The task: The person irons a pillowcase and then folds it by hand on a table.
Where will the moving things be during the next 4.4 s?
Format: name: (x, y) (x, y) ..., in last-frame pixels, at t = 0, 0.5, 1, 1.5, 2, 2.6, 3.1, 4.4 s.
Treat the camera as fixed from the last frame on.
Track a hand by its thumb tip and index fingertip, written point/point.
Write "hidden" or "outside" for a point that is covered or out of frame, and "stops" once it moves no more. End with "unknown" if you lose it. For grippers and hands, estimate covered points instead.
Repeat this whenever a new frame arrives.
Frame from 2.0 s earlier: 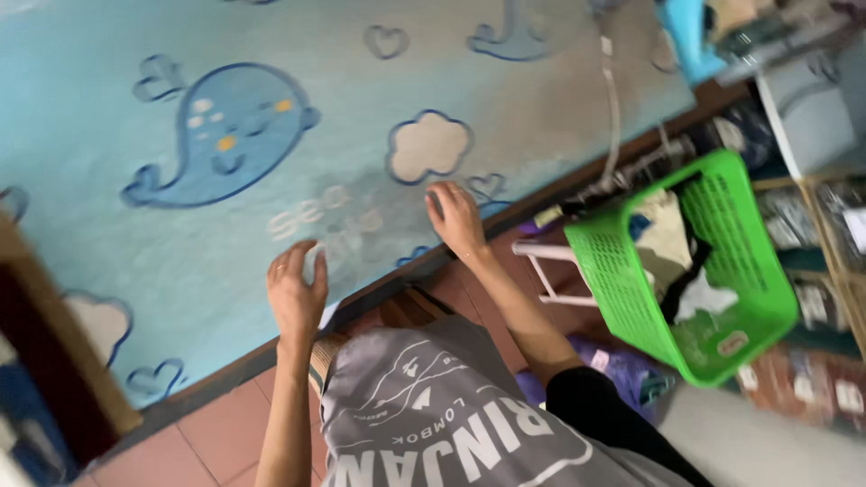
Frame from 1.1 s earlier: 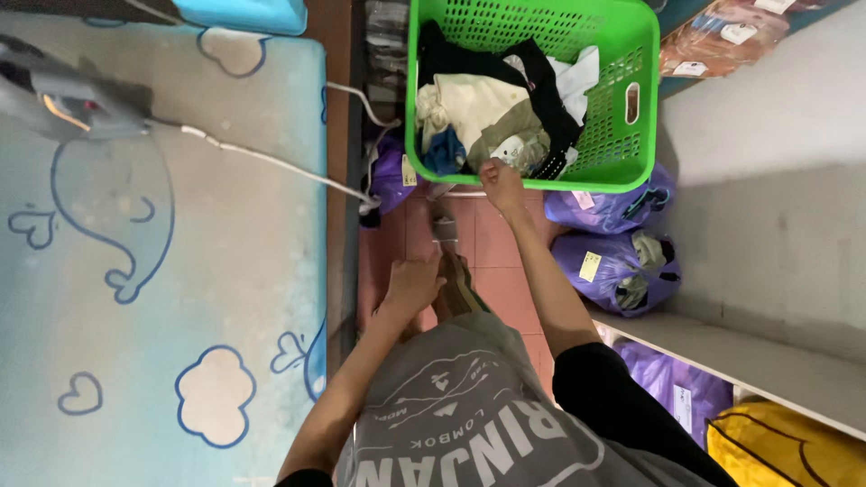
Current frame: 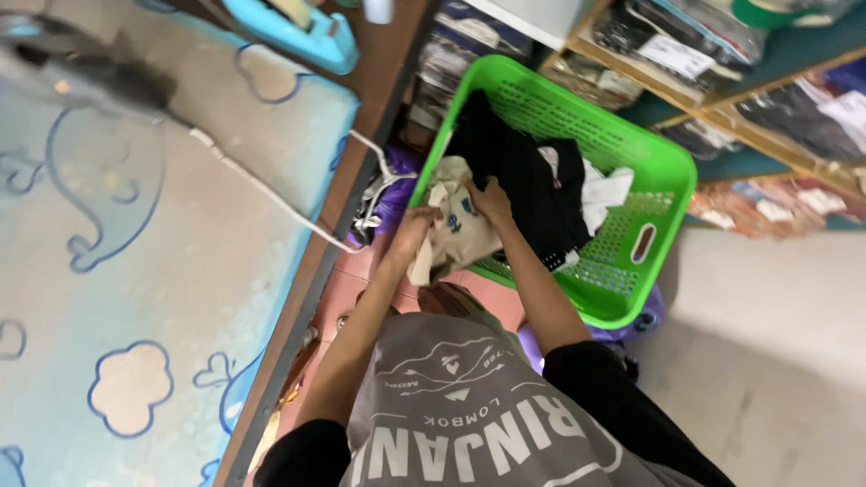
cream, blue and olive cartoon-print pillowcase: (453, 221) (303, 300) (123, 372) (132, 381) (146, 375) (121, 392) (109, 393) (115, 388)
left hand: (437, 212)/(443, 210) (192, 343)/(208, 331) outside/(12, 482) (111, 309)/(90, 311) (127, 318)/(116, 320) (115, 352)/(84, 343) (110, 335)/(96, 338) (95, 344)/(94, 341)
right hand: (458, 175)/(487, 180) (304, 212)/(322, 201) (133, 313)/(143, 295) (94, 317)/(63, 297) (142, 290)/(142, 285) (128, 316)/(127, 309) (87, 347)/(54, 342) (98, 312)/(103, 312)

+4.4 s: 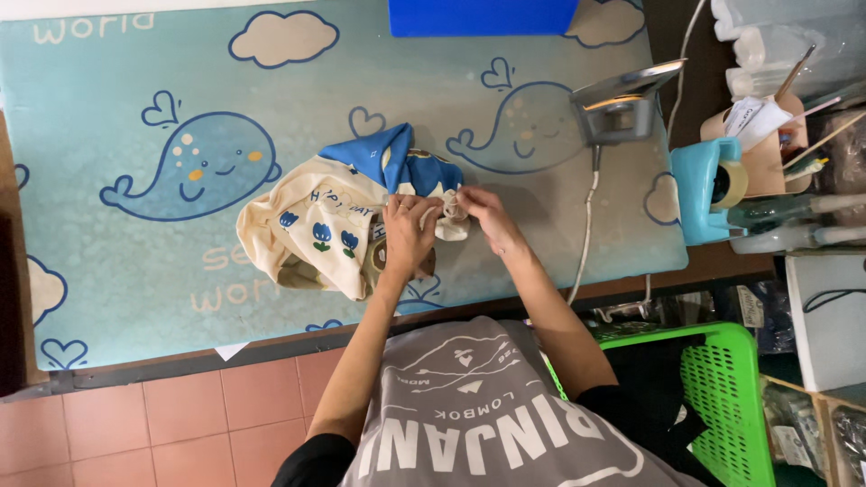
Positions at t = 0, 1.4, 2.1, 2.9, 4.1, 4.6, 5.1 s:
left hand: (440, 208)/(441, 205) (435, 195)/(431, 194) (423, 197)/(420, 192) (427, 205)/(420, 193) (429, 205)/(426, 198) (431, 211)/(423, 200) (408, 205)/(419, 203)
right hand: (454, 192)/(450, 192) (442, 191)/(441, 187) (440, 187)/(438, 176) (451, 200)/(456, 186) (448, 209)/(446, 190) (434, 203)/(437, 203) (434, 217)/(438, 217)

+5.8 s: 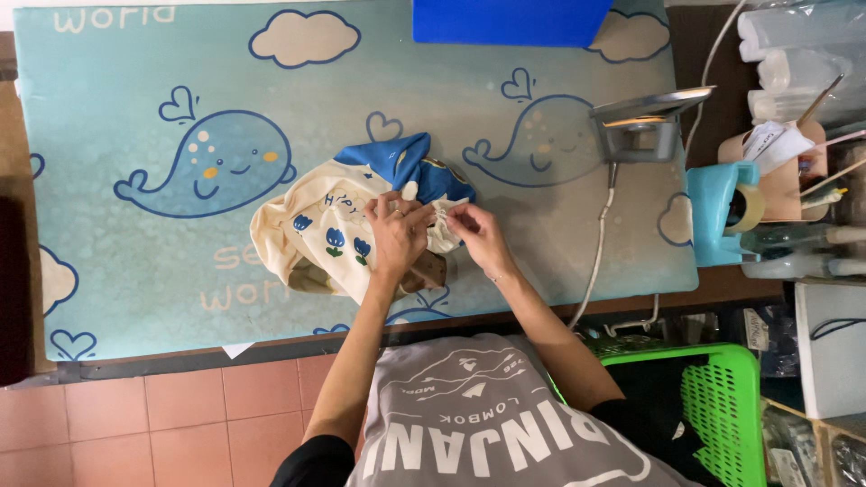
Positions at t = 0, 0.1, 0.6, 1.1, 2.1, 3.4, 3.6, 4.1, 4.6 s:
left hand: (429, 215)/(433, 212) (428, 212)/(435, 212) (439, 215)/(437, 212) (435, 221)/(434, 218) (444, 235)/(438, 225) (432, 210)/(421, 208) (428, 212)/(421, 213) (430, 215)/(423, 217) (436, 213)/(430, 215)

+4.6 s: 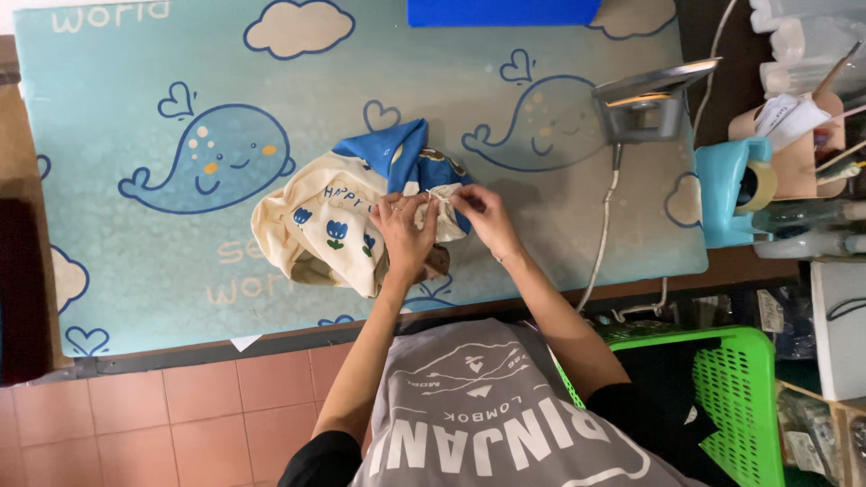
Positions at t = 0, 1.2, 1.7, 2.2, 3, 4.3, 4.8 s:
cream, blue and olive cartoon-print pillowcase: (360, 206) (413, 193) (411, 196) (406, 191) (444, 189) (411, 205) (394, 194)
grey corded clothes iron: (644, 107) (739, 36) (728, 37) stops
left hand: (436, 201)/(430, 203) (564, 188)/(563, 155) (562, 188)/(560, 153) (455, 252)/(417, 243) (299, 256)/(287, 274) (245, 264)/(232, 265) (268, 290)/(251, 267)
right hand: (449, 197)/(452, 195) (725, 59)/(746, 57) (729, 49)/(750, 49) (507, 196)/(507, 166) (407, 216)/(404, 193) (325, 152)/(312, 129) (265, 214)/(251, 230)

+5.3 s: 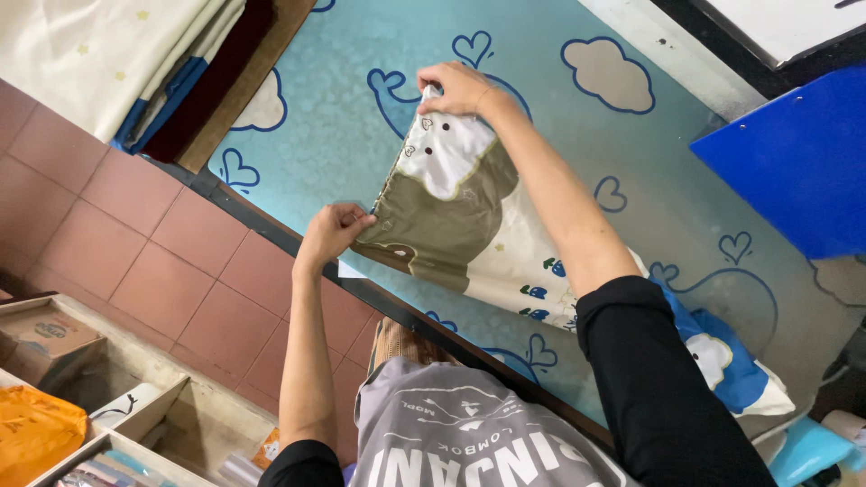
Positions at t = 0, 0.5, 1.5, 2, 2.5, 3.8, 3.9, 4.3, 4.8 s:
cream, blue and olive cartoon-print pillowcase: (548, 264) (527, 246) (524, 246) (519, 261) (527, 269) (522, 267) stops
left hand: (377, 217)/(363, 232) (373, 198)/(379, 185) (594, 304)/(590, 296) (533, 343)/(542, 337) (562, 367)/(564, 361) (506, 312)/(495, 311) (510, 306)/(497, 303) (495, 301)/(476, 302) (395, 247)/(387, 253)
right hand: (417, 114)/(430, 98) (478, 112)/(481, 100) (736, 358)/(731, 361) (691, 419)/(686, 419) (736, 407)/(730, 417) (553, 229)/(557, 226) (556, 225)/(560, 222) (563, 207)/(569, 207) (474, 139)/(481, 135)

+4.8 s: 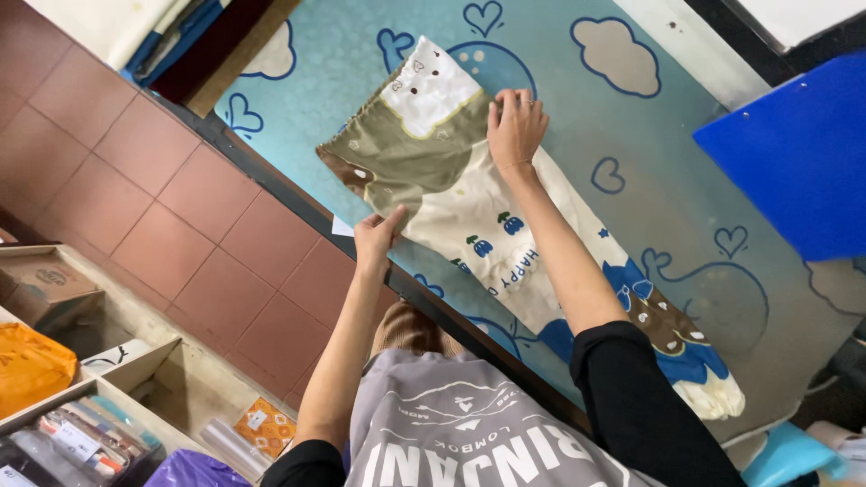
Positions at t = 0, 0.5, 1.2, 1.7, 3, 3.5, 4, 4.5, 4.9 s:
cream, blue and olive cartoon-print pillowcase: (521, 237) (485, 214) (498, 219) (502, 223) (525, 228) (535, 229) (533, 228) (531, 236) (515, 224)
left hand: (404, 205)/(395, 212) (306, 146)/(309, 162) (484, 267)/(473, 272) (537, 303)/(522, 309) (657, 385)/(641, 388) (633, 365)/(611, 370) (602, 345)/(584, 354) (613, 382)/(597, 375) (612, 393)/(595, 392)
right hand: (492, 106)/(499, 103) (415, 5)/(426, 20) (542, 172)/(554, 166) (587, 231)/(598, 230) (720, 371)/(720, 375) (698, 364)/(708, 373) (725, 369)/(738, 373) (704, 352)/(720, 353) (692, 291)/(695, 293)

